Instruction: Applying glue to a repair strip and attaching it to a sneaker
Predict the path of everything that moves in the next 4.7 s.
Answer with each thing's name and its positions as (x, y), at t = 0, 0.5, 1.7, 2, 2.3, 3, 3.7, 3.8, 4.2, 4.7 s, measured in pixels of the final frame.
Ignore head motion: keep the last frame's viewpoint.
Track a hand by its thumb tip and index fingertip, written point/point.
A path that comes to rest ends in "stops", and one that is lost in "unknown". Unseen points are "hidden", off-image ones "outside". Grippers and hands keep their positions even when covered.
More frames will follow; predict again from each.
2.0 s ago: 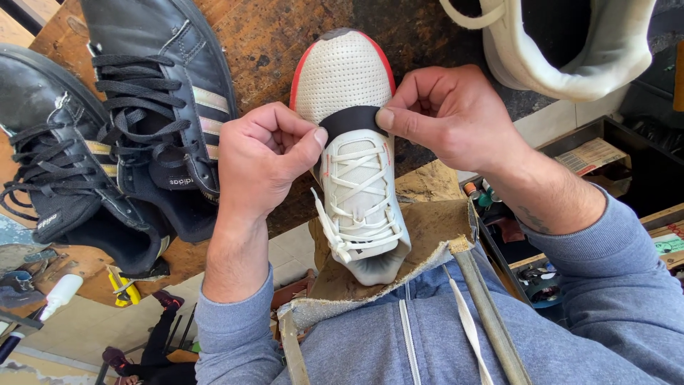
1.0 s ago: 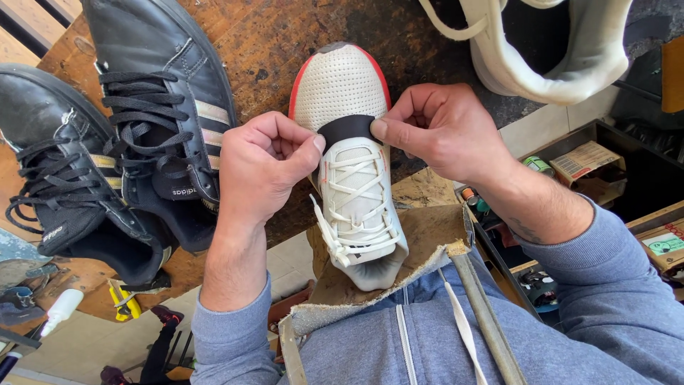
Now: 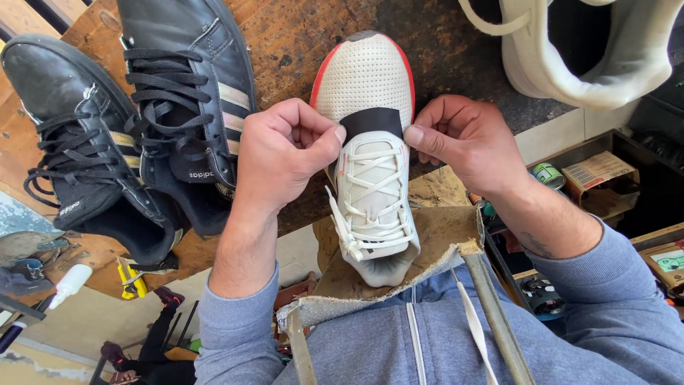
left hand: (342, 131)/(331, 138) (340, 131)/(328, 135) (337, 223)/(345, 139) (340, 216)/(353, 135) (315, 229)/(314, 145) (321, 239)/(333, 135) (336, 223)/(361, 131) (343, 221)/(367, 130) (345, 214)/(365, 131) (340, 242)/(360, 151)
right hand: (406, 132)/(416, 136) (400, 141)/(417, 140) (432, 191)/(403, 134) (419, 192)/(389, 136) (448, 193)/(429, 127) (445, 196)/(418, 129) (421, 197)/(393, 133) (418, 198)/(387, 134) (417, 191)/(385, 128) (424, 210)/(393, 145)

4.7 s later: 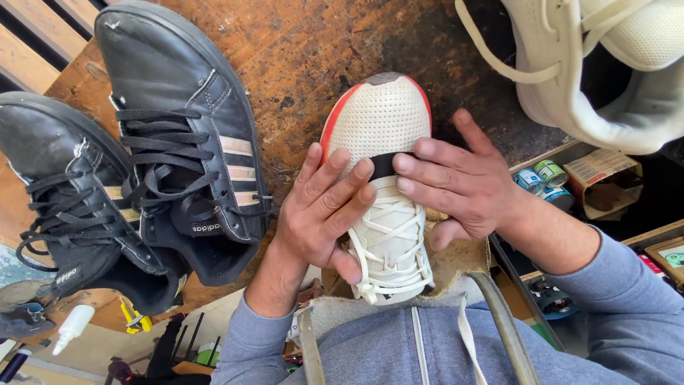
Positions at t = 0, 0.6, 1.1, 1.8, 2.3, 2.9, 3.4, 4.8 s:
left hand: (353, 290)/(369, 195) (351, 296)/(363, 199) (358, 274)/(379, 178) (350, 281)/(373, 200) (353, 286)/(373, 197) (356, 278)/(369, 181) (358, 274)/(372, 174) (315, 277)/(320, 165)
right hand: (438, 250)/(402, 183) (437, 249)/(406, 179) (430, 242)/(405, 173) (434, 239)/(400, 176) (433, 241)/(407, 175) (426, 241)/(402, 163) (430, 245)/(405, 160) (464, 244)/(442, 149)

